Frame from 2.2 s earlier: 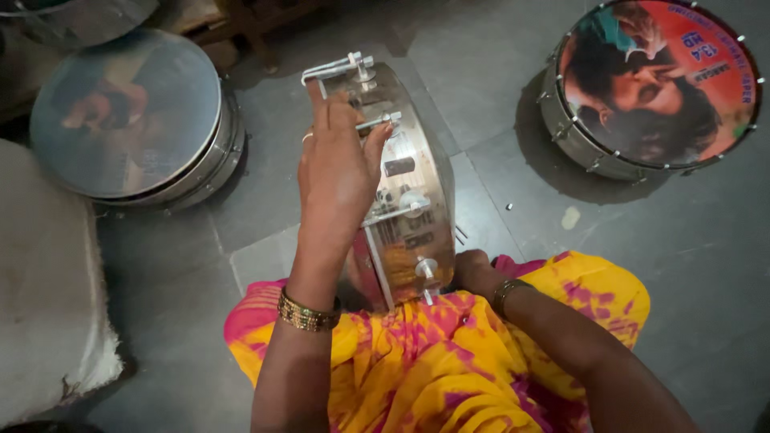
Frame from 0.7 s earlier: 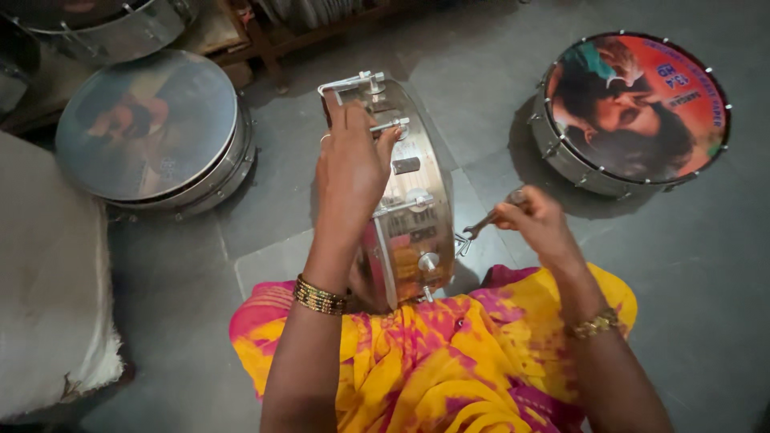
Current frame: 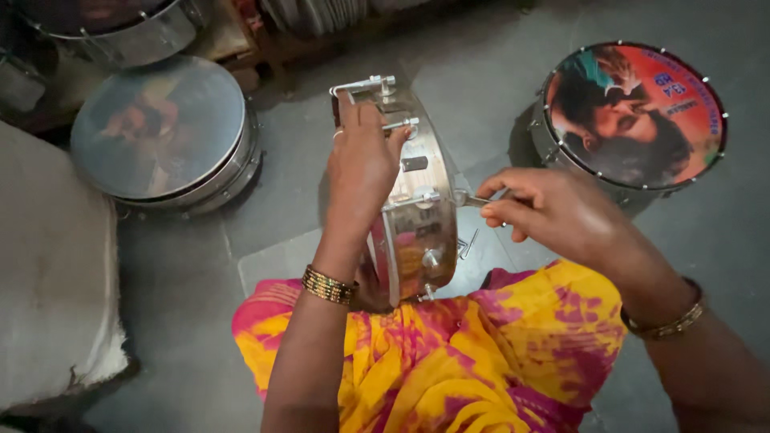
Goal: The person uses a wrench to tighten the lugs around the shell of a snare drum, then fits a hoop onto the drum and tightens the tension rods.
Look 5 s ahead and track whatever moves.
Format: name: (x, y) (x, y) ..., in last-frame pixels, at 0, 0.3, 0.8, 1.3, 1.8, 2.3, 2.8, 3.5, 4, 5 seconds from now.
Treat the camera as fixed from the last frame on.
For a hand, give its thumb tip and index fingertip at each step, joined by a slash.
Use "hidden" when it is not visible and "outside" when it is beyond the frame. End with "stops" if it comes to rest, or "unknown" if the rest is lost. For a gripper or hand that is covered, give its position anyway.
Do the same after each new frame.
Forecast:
steel wrench: (487, 200) (451, 195) (471, 209) (488, 221) (456, 168) (472, 212) (459, 212) (454, 201) (465, 187) (454, 206)
right hand: (487, 209)/(485, 195) (447, 193)/(452, 192) (441, 191)/(454, 192) (489, 237)/(490, 219) (458, 148)/(456, 158) (452, 209)/(451, 215) (441, 211)/(434, 186) (437, 214)/(467, 210) (439, 200)/(436, 196) (435, 213)/(431, 196)

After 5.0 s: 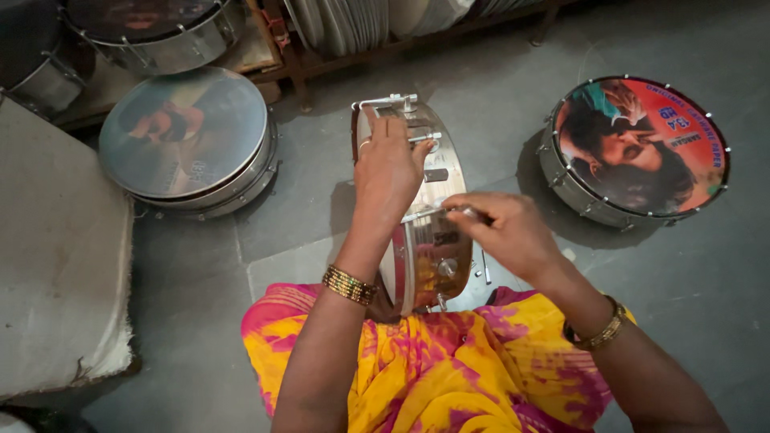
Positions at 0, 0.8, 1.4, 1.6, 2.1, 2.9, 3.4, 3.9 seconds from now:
steel wrench: (473, 213) (530, 236) hidden hidden hidden (503, 204) (528, 140) (441, 98)
hooked metal tension rod: (426, 213) (499, 221) hidden hidden hidden hidden hidden hidden
left hand: (432, 144)/(402, 130) (413, 153)/(402, 137) (419, 164)/(409, 139) (412, 162)/(402, 142) (395, 158)/(385, 128) (403, 150)/(393, 134) (407, 153)/(395, 137) (405, 164)/(393, 143)
right hand: (455, 218)/(450, 202) (511, 234)/(514, 225) (537, 123)/(526, 121) (501, 182)/(497, 182) (456, 272)/(459, 269) (507, 201)/(511, 199) (522, 135)/(550, 100) (437, 85)/(442, 44)

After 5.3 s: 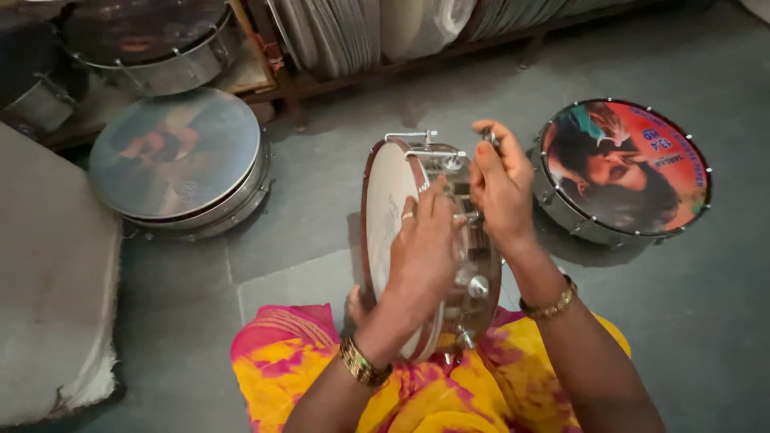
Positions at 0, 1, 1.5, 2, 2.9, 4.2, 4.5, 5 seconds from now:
chrome snare drum: (433, 247) (409, 222) (424, 230) (418, 218) (407, 223) stops
steel wrench: (488, 150) (452, 176) (467, 213) (482, 249) (490, 203) (465, 247) (497, 230) (456, 199)
left hand: (460, 225)/(447, 202) (436, 158)/(411, 129) (475, 189)/(447, 150) (455, 152)/(427, 122) (419, 145)/(393, 130) (423, 143)/(398, 135) (426, 146)/(402, 136) (430, 145)/(404, 139)
right hand: (483, 145)/(475, 130) (450, 175)/(441, 157) (516, 225)/(503, 228) (496, 272)/(494, 265) (508, 189)/(515, 171) (474, 261)/(478, 248) (514, 243)/(512, 230) (472, 173)/(475, 179)

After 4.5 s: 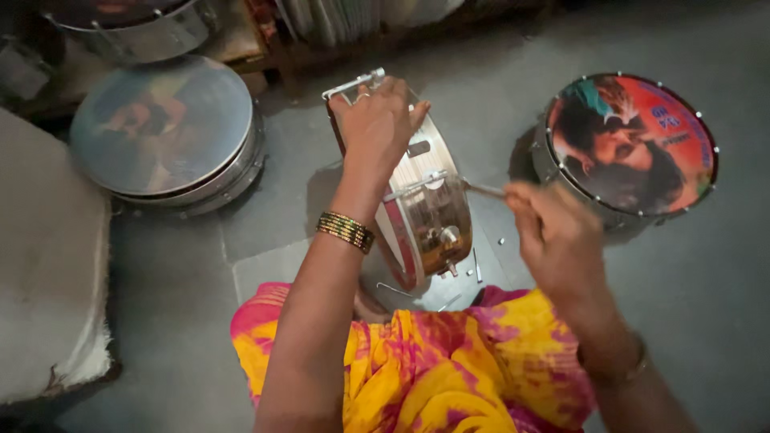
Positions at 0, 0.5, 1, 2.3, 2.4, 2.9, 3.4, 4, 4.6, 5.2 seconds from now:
steel wrench: (496, 192) (455, 159) hidden (450, 166) (456, 170) (487, 190) (454, 151) (455, 153) (478, 207) (458, 142)
left hand: (424, 109)/(400, 99) (429, 109)/(402, 102) (432, 109)/(406, 99) (435, 111)/(412, 94) (434, 113)/(412, 101) (440, 116)/(422, 106) (442, 114)/(422, 96) (437, 111)/(426, 99) (447, 111)/(428, 102) (444, 109)/(427, 97)
right hand: (513, 205)/(512, 193) (472, 131)/(475, 139) (439, 152)/(442, 141) (445, 128)/(455, 131) (454, 172)/(455, 175) (504, 204)/(504, 190) (451, 135)/(453, 136) (441, 118)/(445, 127) (491, 224)/(484, 219) (447, 115)/(442, 127)

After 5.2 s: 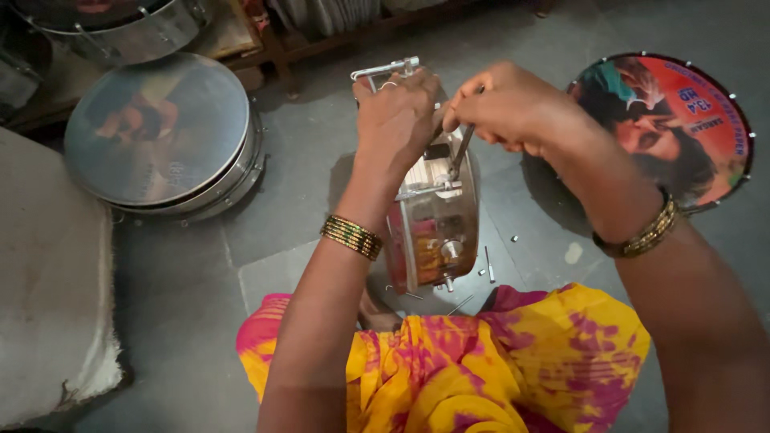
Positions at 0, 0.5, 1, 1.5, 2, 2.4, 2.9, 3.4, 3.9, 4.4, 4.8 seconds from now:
steel wrench: (464, 141) (469, 142) (464, 182) (472, 228) (484, 135) (484, 133) (521, 228) (472, 183) (486, 192) (469, 188) (470, 192)
hooked metal tension rod: (427, 190) (427, 190) (427, 190) (427, 190) (427, 190) (427, 190) (427, 190) (440, 176) (432, 177) stops
left hand: (449, 103)/(430, 89) (451, 102)/(434, 88) (453, 104)/(410, 64) (426, 135)/(401, 92) (424, 133)/(404, 88) (418, 138)/(403, 89) (417, 137)/(406, 91) (427, 185)/(423, 171) (421, 187)/(415, 174) (423, 185)/(414, 171) (429, 187)/(418, 177)
right hand: (452, 112)/(447, 124) (458, 112)/(451, 125) (471, 180)/(465, 171) (457, 253)/(463, 244) (468, 85)/(486, 134) (449, 130)/(469, 156) (499, 221)/(497, 218) (467, 187)/(466, 163) (478, 191)/(475, 158) (463, 189)/(464, 162) (467, 192)/(475, 163)

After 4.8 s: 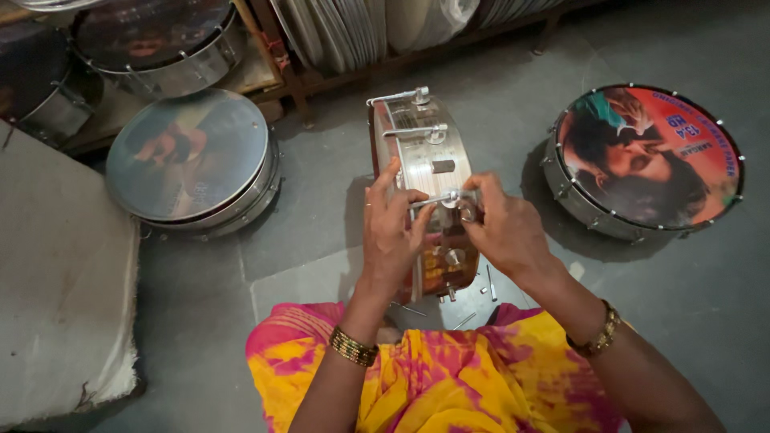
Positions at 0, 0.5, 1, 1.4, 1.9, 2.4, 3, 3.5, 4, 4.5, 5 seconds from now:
chrome snare drum: (427, 201) (426, 201) (426, 197) (432, 201) (446, 222) (461, 254) (426, 215) (418, 228) (415, 229) (413, 226) (411, 224)
steel wrench: (468, 212) (462, 207) (464, 201) (468, 205) (470, 267) (467, 326) (437, 310) (454, 301) (518, 300) (497, 202) (451, 157)
hooked metal tension rod: (433, 200) (428, 202) (432, 330) hidden hidden hidden hidden hidden hidden hidden hidden
left hand: (430, 206)/(419, 197) (428, 206)/(420, 198) (421, 327)/(416, 324) (454, 330)/(445, 314) (445, 122)/(451, 95) (482, 185)/(470, 169) (430, 205)/(419, 191) (423, 182)/(396, 169) (412, 168)/(390, 160) (409, 166)/(385, 156) (408, 166)/(384, 156)
right hand: (465, 211)/(473, 185) (448, 207)/(446, 187) (450, 205)/(452, 187) (453, 205)/(454, 188) (471, 266)/(456, 243) (469, 340)/(462, 327) (445, 319)/(432, 311) (455, 310)/(448, 304) (500, 295)/(500, 293) (494, 153)/(491, 162) (432, 152)/(437, 169)

